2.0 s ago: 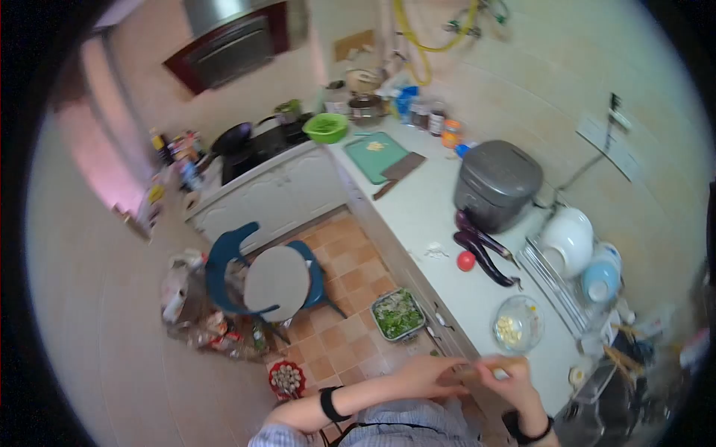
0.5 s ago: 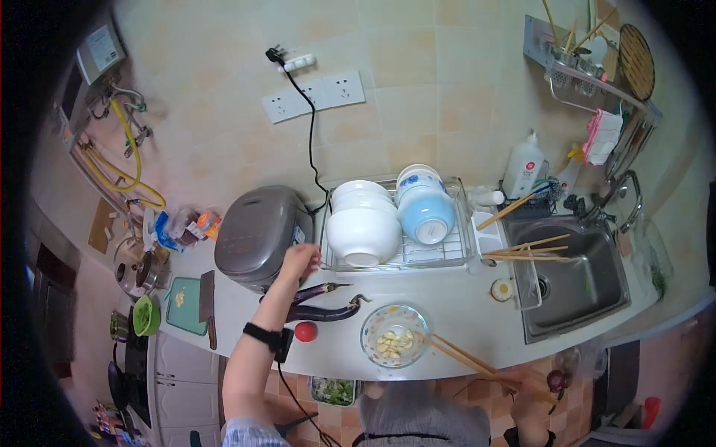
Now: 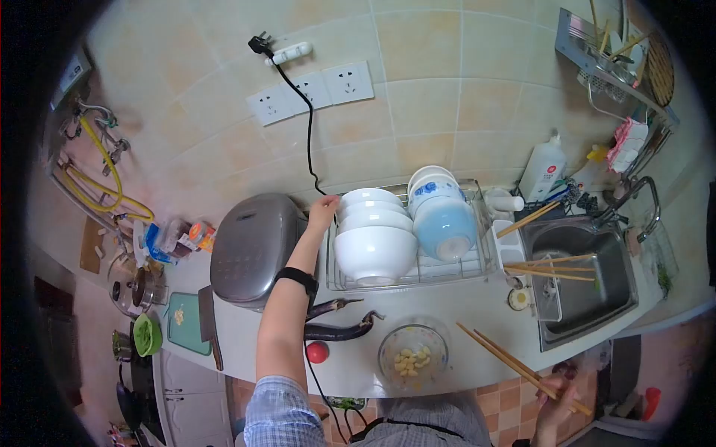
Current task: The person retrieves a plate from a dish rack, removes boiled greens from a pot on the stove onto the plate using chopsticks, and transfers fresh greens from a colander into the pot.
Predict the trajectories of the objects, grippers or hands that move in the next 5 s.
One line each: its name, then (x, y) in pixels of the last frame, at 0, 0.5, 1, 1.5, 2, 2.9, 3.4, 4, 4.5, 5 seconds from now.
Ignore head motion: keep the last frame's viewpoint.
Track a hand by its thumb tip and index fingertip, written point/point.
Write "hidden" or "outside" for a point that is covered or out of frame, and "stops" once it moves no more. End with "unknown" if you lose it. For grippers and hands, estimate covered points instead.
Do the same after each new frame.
white plate with Love lettering: (367, 193) (375, 195) (368, 185) (331, 171) (467, 341) (448, 403) outside outside outside (150, 423)
pair of long wooden chopsticks: (522, 368) (518, 360) (512, 362) (513, 369) (536, 366) (537, 379) outside outside (139, 414) (127, 367)
left hand: (337, 198)/(337, 198) (360, 192)/(358, 198) (348, 176)/(352, 182) (290, 162)/(298, 167) (445, 398)/(443, 391) (380, 423)/(396, 407) outside outside outside (147, 438)/(154, 437)
right hand: (576, 389)/(542, 385) (567, 379)/(538, 381) (561, 382)/(532, 384) (567, 385)/(534, 386) (539, 330)/(521, 360) (515, 380)/(502, 383) outside outside (127, 394)/(137, 408) (122, 354)/(128, 361)

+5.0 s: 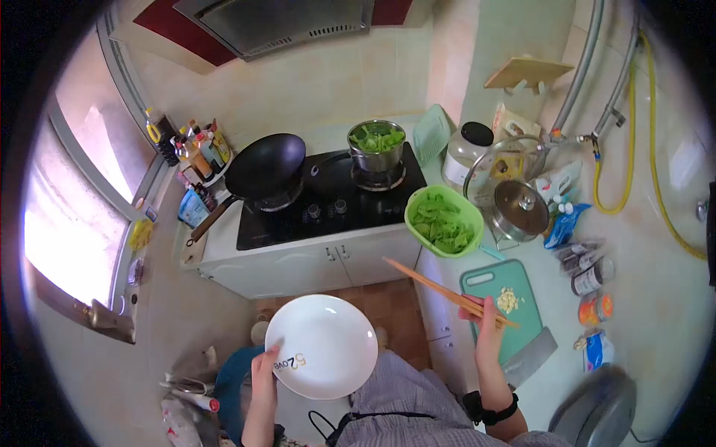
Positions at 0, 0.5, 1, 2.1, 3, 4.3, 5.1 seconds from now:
white plate with Love lettering: (321, 346) (294, 229) (293, 202) (306, 178) (302, 169) stops
pair of long wooden chopsticks: (451, 294) (407, 150) (381, 131) (369, 136) (396, 122) (389, 126) (386, 121)
boiled leafy greens: (377, 139) (377, 139) (373, 137) (375, 139) (380, 154) (372, 145) (374, 144)
left hand: (274, 349)/(284, 350) (257, 224)/(269, 232) (258, 202)/(267, 211) (272, 170)/(273, 182) (270, 162)/(277, 174) stops
right hand: (492, 298)/(467, 299) (420, 150)/(417, 152) (379, 130)/(383, 132) (371, 136)/(373, 135) (393, 117)/(394, 125) (383, 123)/(389, 131) (381, 117)/(388, 124)

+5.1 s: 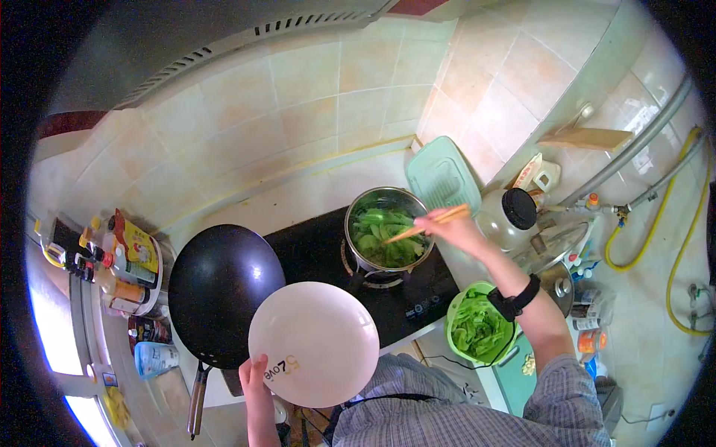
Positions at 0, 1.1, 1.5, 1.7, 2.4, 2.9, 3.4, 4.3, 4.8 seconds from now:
pair of long wooden chopsticks: (425, 226) (416, 229) (436, 218) (427, 216) (410, 225) (417, 238) (405, 251) (427, 227) (439, 220)
right hand: (419, 224)/(424, 225) (408, 222)/(411, 237) (428, 210)/(430, 224) (419, 210)/(424, 226) (400, 222)/(406, 236) (408, 244)/(411, 244) (393, 257)/(394, 253) (421, 227)/(426, 228) (430, 221)/(431, 224)

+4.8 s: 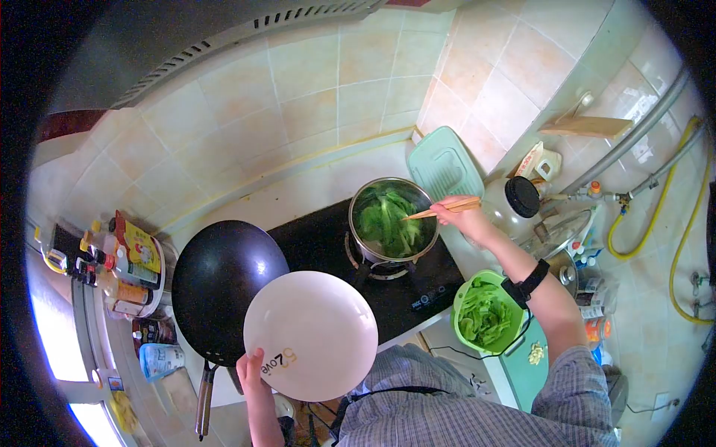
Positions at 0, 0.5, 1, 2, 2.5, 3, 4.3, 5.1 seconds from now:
pair of long wooden chopsticks: (443, 209) (416, 221) (409, 228) (420, 224) (435, 225) (437, 219) (429, 214) (398, 231)
right hand: (435, 209)/(435, 213) (409, 221)/(411, 224) (400, 231)/(405, 235) (413, 228)/(412, 224) (427, 223)/(431, 224) (428, 220)/(431, 220) (433, 207)/(426, 213) (388, 233)/(388, 232)

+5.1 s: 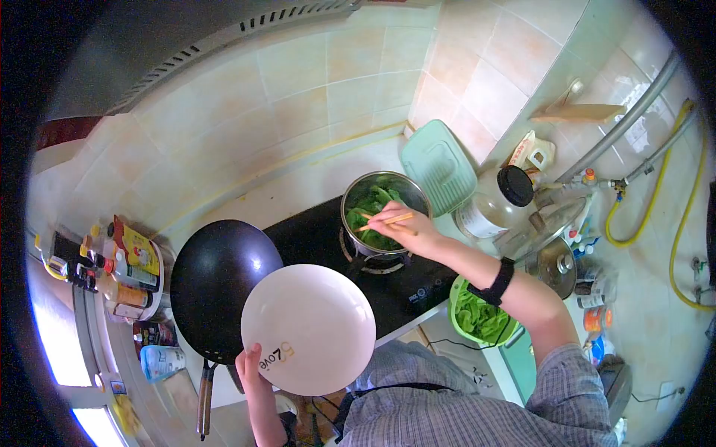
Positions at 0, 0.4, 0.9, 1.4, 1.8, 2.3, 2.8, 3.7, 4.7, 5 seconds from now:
pair of long wooden chopsticks: (388, 222) (421, 217) (410, 222) (417, 199) (404, 221) (437, 189) (416, 200) (427, 187) (420, 216) (432, 210)
right hand: (378, 224)/(379, 224) (414, 222)/(416, 221) (406, 226)/(407, 224) (410, 195)/(407, 201) (395, 227)/(398, 224) (430, 183)/(438, 198) (412, 189)/(410, 203) (422, 179)/(419, 191) (412, 221)/(410, 217) (430, 211)/(426, 208)

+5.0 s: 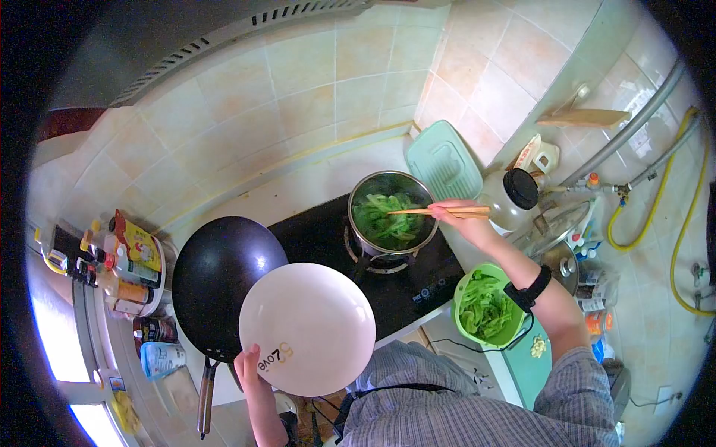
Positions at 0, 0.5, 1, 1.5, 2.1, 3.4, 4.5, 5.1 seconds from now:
white plate with Love lettering: (308, 330) (308, 330) (308, 331) (310, 327) (302, 327) (308, 330) (304, 301) (298, 304)
pair of long wooden chopsticks: (440, 211) (437, 218) (424, 221) (420, 224) (425, 229) (430, 226) (502, 172) (486, 198)
boiled leafy greens: (388, 218) (390, 218) (387, 219) (388, 218) (385, 218) (379, 214) (420, 149) (404, 181)
left hand: (250, 346)/(259, 338) (251, 346)/(262, 335) (251, 348)/(259, 337) (252, 344)/(262, 334) (247, 344)/(258, 334) (252, 352)/(261, 351) (256, 325)/(271, 326) (253, 330)/(268, 326)
right hand: (438, 212)/(434, 209) (433, 219)/(431, 220) (413, 224)/(414, 227) (412, 225)/(410, 227) (417, 236)/(420, 232) (430, 219)/(420, 221) (517, 171)/(500, 166) (494, 193)/(479, 190)

